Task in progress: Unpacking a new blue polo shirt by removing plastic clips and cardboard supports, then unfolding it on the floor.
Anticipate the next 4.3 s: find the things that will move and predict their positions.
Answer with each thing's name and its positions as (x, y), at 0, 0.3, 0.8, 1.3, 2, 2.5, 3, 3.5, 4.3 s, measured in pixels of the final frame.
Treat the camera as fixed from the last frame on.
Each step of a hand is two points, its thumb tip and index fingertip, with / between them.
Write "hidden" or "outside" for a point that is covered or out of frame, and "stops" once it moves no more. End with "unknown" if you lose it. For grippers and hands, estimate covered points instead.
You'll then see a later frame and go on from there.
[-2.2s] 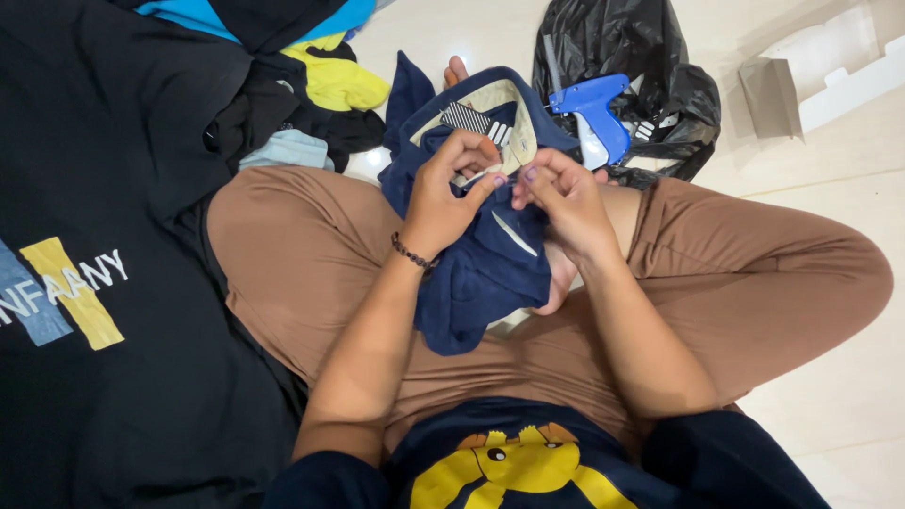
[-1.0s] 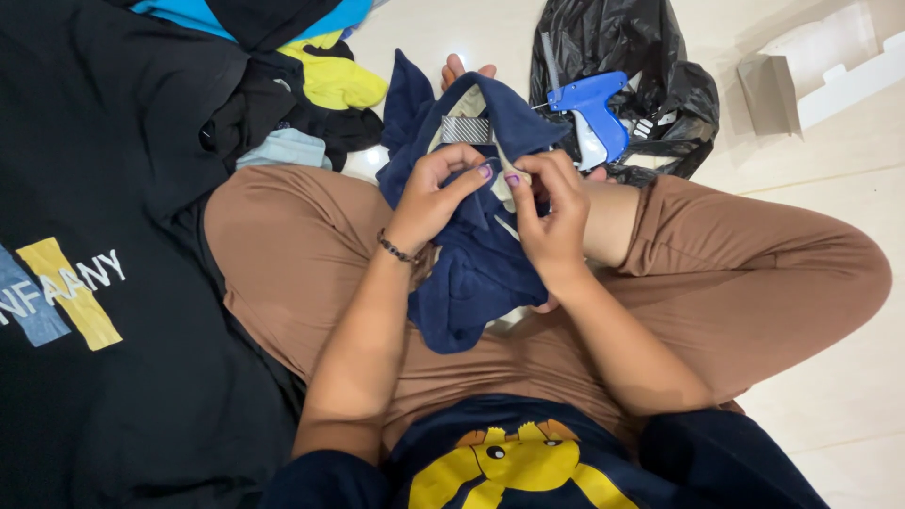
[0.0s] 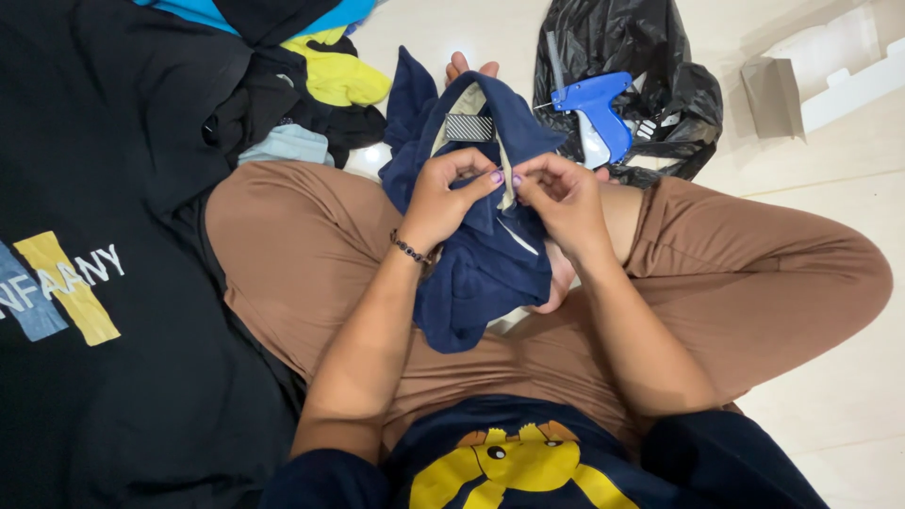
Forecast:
navy blue polo shirt: (478, 226) (479, 227) (480, 228) (481, 228) (481, 228) (482, 229) (483, 232) (481, 245) (492, 232)
left hand: (504, 173)/(503, 175) (503, 172)/(504, 175) (498, 175)/(504, 171) (489, 166)/(499, 174) (499, 174)/(494, 173) (501, 179)/(493, 170) (513, 188)/(504, 182) (526, 212)/(522, 205) (485, 180)/(467, 102)
right hand: (512, 180)/(513, 172) (501, 185)/(514, 173) (503, 179)/(507, 168) (502, 183)/(513, 172) (514, 182)/(513, 169) (513, 181)/(517, 166) (522, 183)/(527, 175) (562, 142)/(539, 109) (564, 180)/(571, 101)

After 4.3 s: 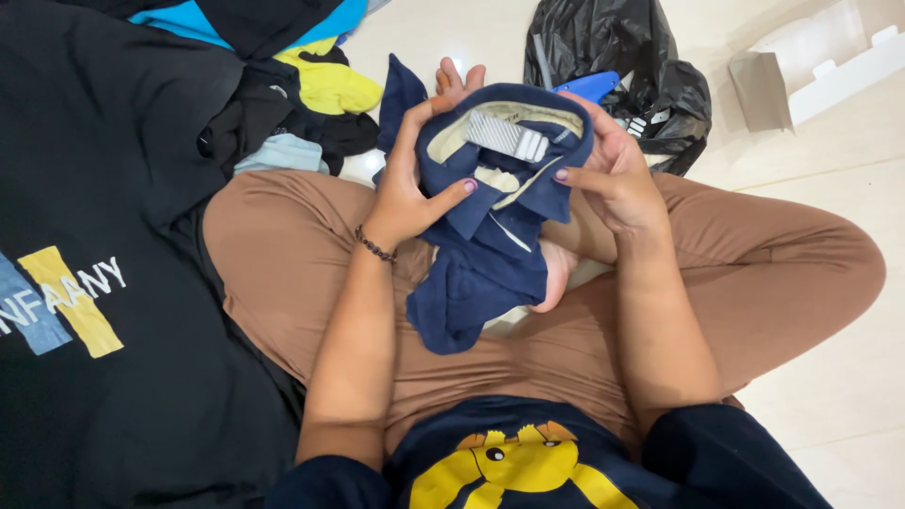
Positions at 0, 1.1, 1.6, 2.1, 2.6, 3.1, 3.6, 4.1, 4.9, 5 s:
navy blue polo shirt: (484, 229) (493, 214) (496, 208) (477, 218) (494, 215) (497, 209) (497, 212) (497, 212) (485, 239) (484, 242)
left hand: (474, 177)/(453, 101) (413, 149)/(371, 105) (402, 142)/(389, 88) (494, 179)/(475, 195) (406, 180)/(393, 157) (422, 128)/(394, 106) (457, 147)/(433, 107) (427, 157)/(420, 100) (404, 194)/(389, 136) (415, 202)/(415, 160)
right hand: (554, 176)/(558, 98) (597, 197)/(642, 205) (573, 152)/(618, 160) (477, 252)/(494, 244) (610, 251)/(595, 224) (573, 166)/(586, 159) (556, 161)/(559, 114) (590, 165)/(595, 135) (565, 175)/(595, 169) (557, 181)/(592, 171)

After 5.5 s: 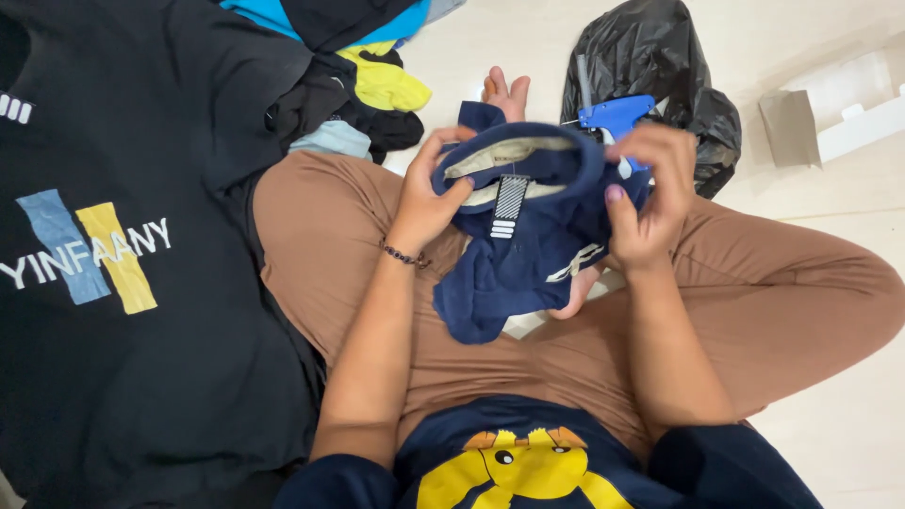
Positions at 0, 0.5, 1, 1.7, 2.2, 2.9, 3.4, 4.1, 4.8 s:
navy blue polo shirt: (520, 238) (518, 232) (516, 241) (517, 237) (501, 235) (516, 227) (491, 241) (434, 238) (319, 232)
left hand: (469, 180)/(472, 134) (482, 196)/(486, 131) (457, 174)/(462, 125) (434, 197)/(435, 107) (391, 170)/(374, 96) (440, 187)/(428, 138) (360, 167)/(407, 182) (310, 198)/(322, 180) (174, 251)/(155, 229)
right hand: (608, 185)/(603, 150) (522, 179)/(526, 166) (518, 196)/(515, 192) (486, 170)/(496, 178) (558, 190)/(553, 183) (592, 146)/(593, 139) (549, 178)/(554, 109) (521, 103)/(523, 110) (294, 154)/(295, 130)

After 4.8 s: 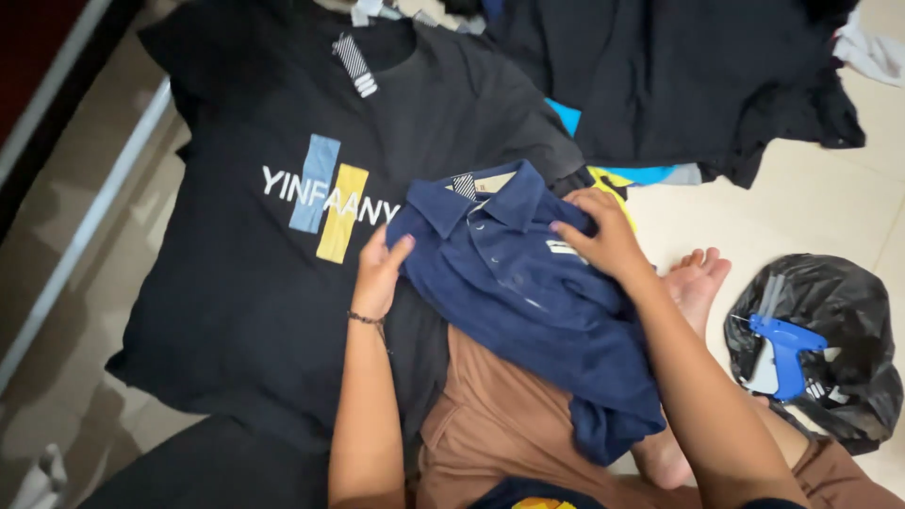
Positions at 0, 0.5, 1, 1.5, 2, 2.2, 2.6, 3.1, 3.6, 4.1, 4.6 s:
navy blue polo shirt: (530, 290) (425, 251) (435, 219) (431, 208) (442, 202) (443, 200) (439, 209) (416, 210) (410, 202) (414, 186) (402, 209)
left hand: (412, 237)/(407, 214) (223, 109)/(208, 89) (379, 104)/(336, 71) (414, 77)/(361, 42) (410, 49)/(390, 53) (412, 72)/(375, 52) (420, 253)/(405, 272) (268, 238)/(251, 242) (490, 186)/(468, 168) (433, 194)/(416, 178) (347, 301)/(327, 319)
right hand: (555, 226)/(569, 211) (400, 129)/(419, 155) (432, 99)/(441, 78) (424, 88)/(432, 91) (513, 59)/(533, 61) (515, 85)/(526, 59) (478, 107)/(472, 90) (488, 90)/(495, 87) (466, 94)/(470, 80) (478, 123)/(495, 118) (455, 196)/(468, 186)

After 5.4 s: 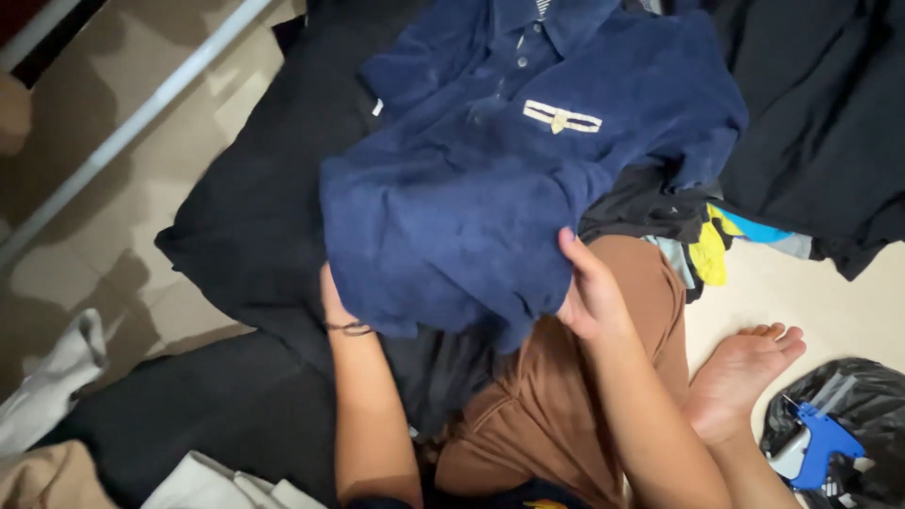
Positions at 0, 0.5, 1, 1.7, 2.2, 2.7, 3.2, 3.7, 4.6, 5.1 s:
navy blue polo shirt: (502, 163) (487, 174) (493, 170) (487, 179) (477, 177) (431, 187) (427, 184) (455, 167) (464, 152) (467, 151)
left hand: (327, 246)/(337, 236) (303, 249)/(258, 226) (426, 258)/(425, 229) (425, 364)/(412, 351) (263, 266)/(206, 256) (208, 279)/(188, 291) (238, 250)/(222, 217) (323, 160)/(312, 129) (405, 127)/(337, 80) (343, 91)/(320, 62)
right hand: (558, 241)/(545, 221) (512, 259)/(498, 247) (541, 195)/(501, 197) (553, 229)/(570, 250) (482, 206)/(490, 200) (384, 133)/(365, 102) (358, 138)/(336, 93) (423, 88)/(383, 25) (464, 73)/(451, 35) (468, 73)/(453, 41)

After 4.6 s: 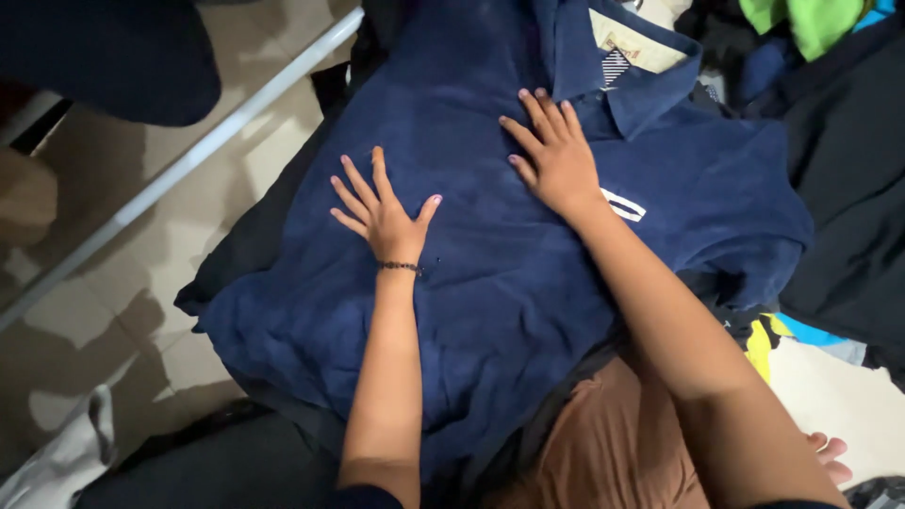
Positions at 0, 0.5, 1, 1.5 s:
navy blue polo shirt: (502, 233) (505, 231) (516, 249) (519, 250)
left hand: (440, 197)/(375, 150) (380, 158)/(360, 133) (460, 235)/(492, 193) (483, 240)/(484, 183)
right hand: (510, 154)/(501, 118) (514, 154)/(501, 120) (426, 134)/(371, 108) (666, 167)/(661, 131)

